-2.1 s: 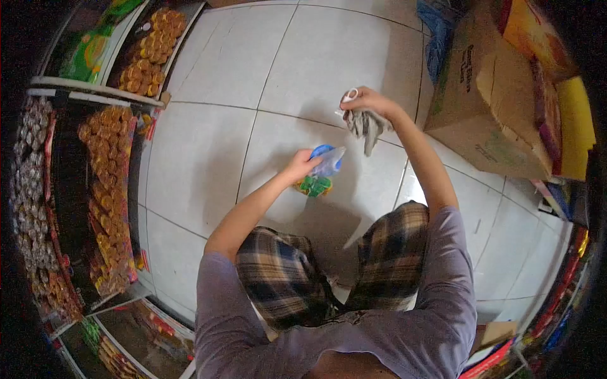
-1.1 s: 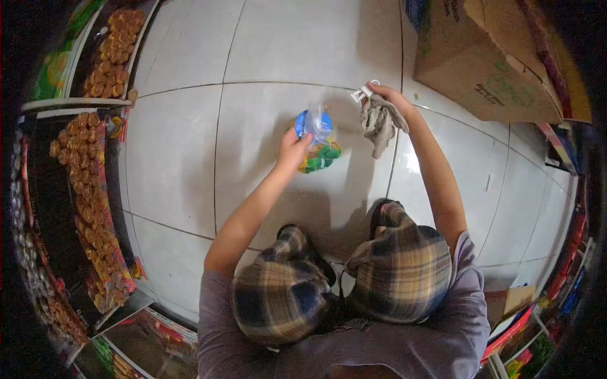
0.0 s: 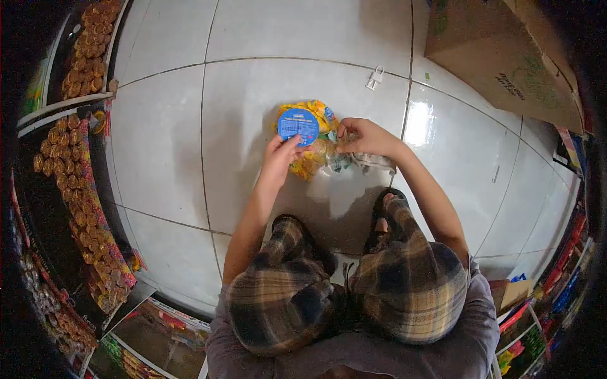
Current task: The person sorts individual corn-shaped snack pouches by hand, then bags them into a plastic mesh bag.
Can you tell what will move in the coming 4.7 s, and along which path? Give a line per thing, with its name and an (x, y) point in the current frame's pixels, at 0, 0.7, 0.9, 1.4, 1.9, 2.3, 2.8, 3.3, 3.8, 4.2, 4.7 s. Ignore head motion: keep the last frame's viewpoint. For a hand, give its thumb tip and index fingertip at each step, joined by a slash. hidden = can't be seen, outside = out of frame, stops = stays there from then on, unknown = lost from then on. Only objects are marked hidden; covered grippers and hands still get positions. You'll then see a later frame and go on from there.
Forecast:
grey cloth rag: (372, 161) (358, 156) (363, 162) (363, 159) (384, 122) (385, 154) (378, 153) (376, 149) (382, 160) (370, 168) (372, 166)
round blue label tag: (298, 128) (315, 144) (315, 148) (319, 146) (354, 86) stops
white plastic mesh bag: (311, 144) (306, 139) (305, 140) (307, 142) (311, 138) (309, 137) (310, 136) (307, 133) (311, 133) (311, 131) (299, 133)
left hand: (298, 137)/(301, 133) (310, 152)/(311, 150) (311, 156)/(314, 152) (312, 155)/(315, 152) (311, 160)/(313, 155) (317, 177)/(320, 163) (312, 164)/(311, 158) (261, 139)/(258, 136) (270, 140)/(262, 128) (276, 146)/(279, 150) (252, 135)/(255, 136)
right hand: (340, 155)/(343, 141) (345, 124)/(341, 122) (342, 130)/(339, 134) (341, 130)/(343, 136) (391, 94)/(392, 90) (344, 168)/(342, 157) (340, 170)/(340, 163) (369, 133)/(371, 124) (366, 135)/(366, 128) (354, 144)/(353, 137) (360, 140)/(358, 137)

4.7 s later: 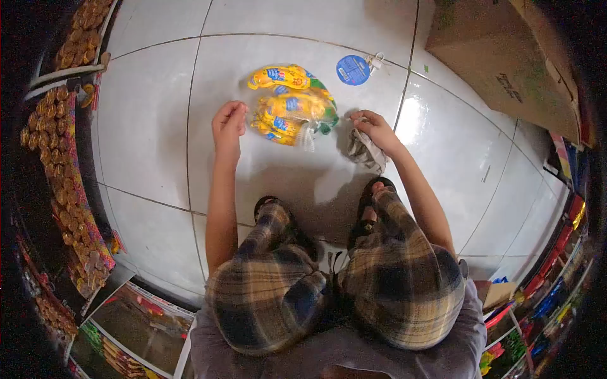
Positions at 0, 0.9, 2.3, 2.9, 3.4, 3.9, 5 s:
grey cloth rag: (365, 151) (357, 146) (353, 148) (345, 177) (346, 198) (358, 140) (343, 139)
white plastic mesh bag: (292, 108) (245, 116) (245, 182) (264, 143) (298, 203) (296, 115) (281, 159)
left hand: (242, 107)/(245, 108) (182, 148)/(186, 149) (210, 241)/(208, 222) (232, 195)/(229, 190) (263, 306)/(265, 284) (233, 134)/(231, 135) (254, 252)/(232, 239)
right hand: (355, 123)/(352, 120) (351, 121)/(347, 120) (346, 121)/(341, 119) (313, 179)/(294, 145) (303, 183)/(284, 162) (355, 121)/(349, 113) (333, 120)/(332, 110)

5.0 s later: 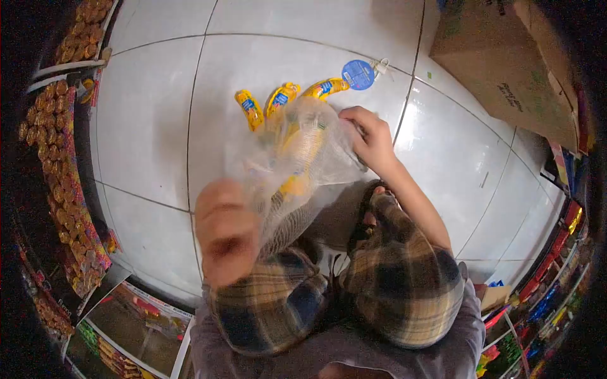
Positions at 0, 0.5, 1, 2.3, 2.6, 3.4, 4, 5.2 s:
grey cloth rag: (353, 147) (327, 172) (332, 191) (355, 183) (371, 175) (392, 193) (359, 199) (395, 172)
white plastic mesh bag: (296, 166) (274, 139) (278, 138) (321, 129) (336, 150) (306, 176) (301, 170) (324, 158)
left hand: (272, 260)/(250, 248) (219, 149)/(228, 158) (208, 143)/(221, 152) (331, 171)/(337, 149) (312, 166)/(333, 177) (245, 190)/(258, 222) (251, 159)/(251, 180) (284, 146)/(312, 143)
right hand: (344, 127)/(344, 117) (313, 151)/(312, 138) (325, 147)/(302, 147) (359, 128)/(349, 119) (367, 131)/(354, 121) (377, 136)/(356, 143) (328, 161)/(316, 156) (371, 146)/(375, 148)

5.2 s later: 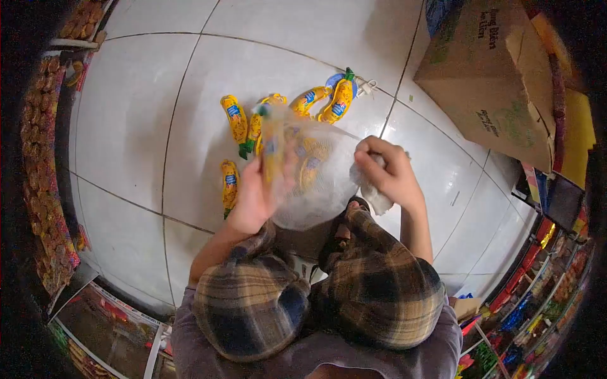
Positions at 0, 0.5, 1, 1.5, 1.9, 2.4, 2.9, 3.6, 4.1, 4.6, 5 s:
grey cloth rag: (377, 188) (398, 192) (400, 193) (329, 195) (327, 197) (346, 151) (340, 161) (314, 147) (334, 145) (331, 187) (323, 220)
white plastic mesh bag: (308, 171) (323, 176) (435, 133) stops
yellow corn-shaped snack pouch: (272, 150) (278, 134) (283, 123) (314, 149) (321, 155) (309, 186) (300, 186) (293, 202) (300, 198) (294, 188) (291, 189)
left hand: (269, 156)/(297, 155) (289, 178)/(303, 166) (270, 131)/(272, 115) (298, 159)/(302, 158) (314, 175)/(311, 162) (293, 161)/(307, 144) (294, 166)/(300, 164) (286, 150)/(311, 166) (290, 160)/(313, 170) (276, 152)/(302, 143) (267, 156)/(299, 147)
right hand: (355, 162)/(358, 164) (383, 160)/(386, 164) (391, 170)/(393, 151) (320, 165)/(316, 149) (324, 165)/(319, 158) (328, 195)/(317, 188) (324, 195)/(323, 188) (305, 166)/(307, 154) (326, 153)/(329, 147) (326, 231)/(326, 227) (305, 231)/(311, 216)

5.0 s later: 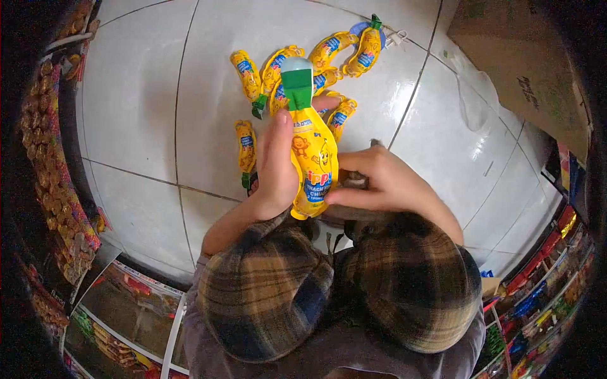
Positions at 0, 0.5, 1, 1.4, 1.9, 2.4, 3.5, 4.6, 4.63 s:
grey cloth rag: (353, 189) (358, 206) (371, 210) (372, 210) (370, 207) (376, 210) (387, 199) (381, 199) (381, 199)
yellow corn-shaped snack pouch: (313, 152) (324, 155) (333, 157) (334, 157) (328, 159) (335, 158) (348, 145) (338, 141) (338, 142)
left hand: (280, 112)/(321, 99) (291, 116)/(324, 120) (337, 157)/(326, 99) (352, 190)/(335, 106) (344, 181)/(336, 120) (311, 138)/(319, 107) (356, 200)/(312, 88) (352, 173)/(314, 91) (352, 173)/(314, 92)
right hand: (331, 203)/(338, 183) (338, 197)/(330, 184) (355, 192)/(342, 188) (356, 197)/(344, 190) (353, 195)/(342, 188) (357, 192)/(347, 189) (378, 165)/(352, 162) (367, 165)/(346, 167) (367, 165)/(346, 166)

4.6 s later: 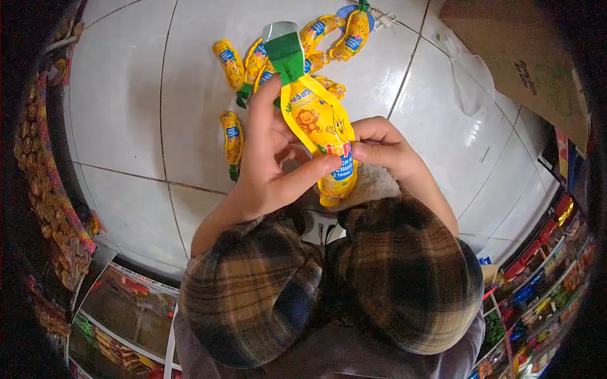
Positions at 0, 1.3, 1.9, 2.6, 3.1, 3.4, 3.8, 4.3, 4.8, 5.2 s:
grey cloth rag: (373, 187) (347, 131) (352, 134) (371, 131) stops
white plastic mesh bag: (470, 80) (470, 80) (470, 80) (470, 80) (467, 91) (410, 41) (328, 80) (300, 59) (301, 68) (293, 90)
yellow corn-shaped snack pouch: (321, 125) (359, 110) (338, 109) (121, 114) (226, 120) (280, 75) (270, 76) (283, 62) (287, 72) (285, 75)
left hand: (337, 159)/(290, 71) (332, 123)/(347, 104) (318, 116)/(332, 103) (117, 128)/(130, 104) (215, 131)/(223, 115) (278, 98)/(273, 67) (278, 82)/(273, 57) (250, 62)/(261, 58) (177, 71)/(183, 67) (205, 77)/(211, 73)
right hand: (354, 150)/(331, 152) (333, 165)/(352, 152) (331, 126)/(344, 113) (456, 108)/(461, 92) (465, 76)/(471, 75) (417, 30)/(411, 34) (345, 25)/(344, 42) (363, 43)/(353, 55) (421, 46)/(409, 55) (383, 80)/(377, 82)

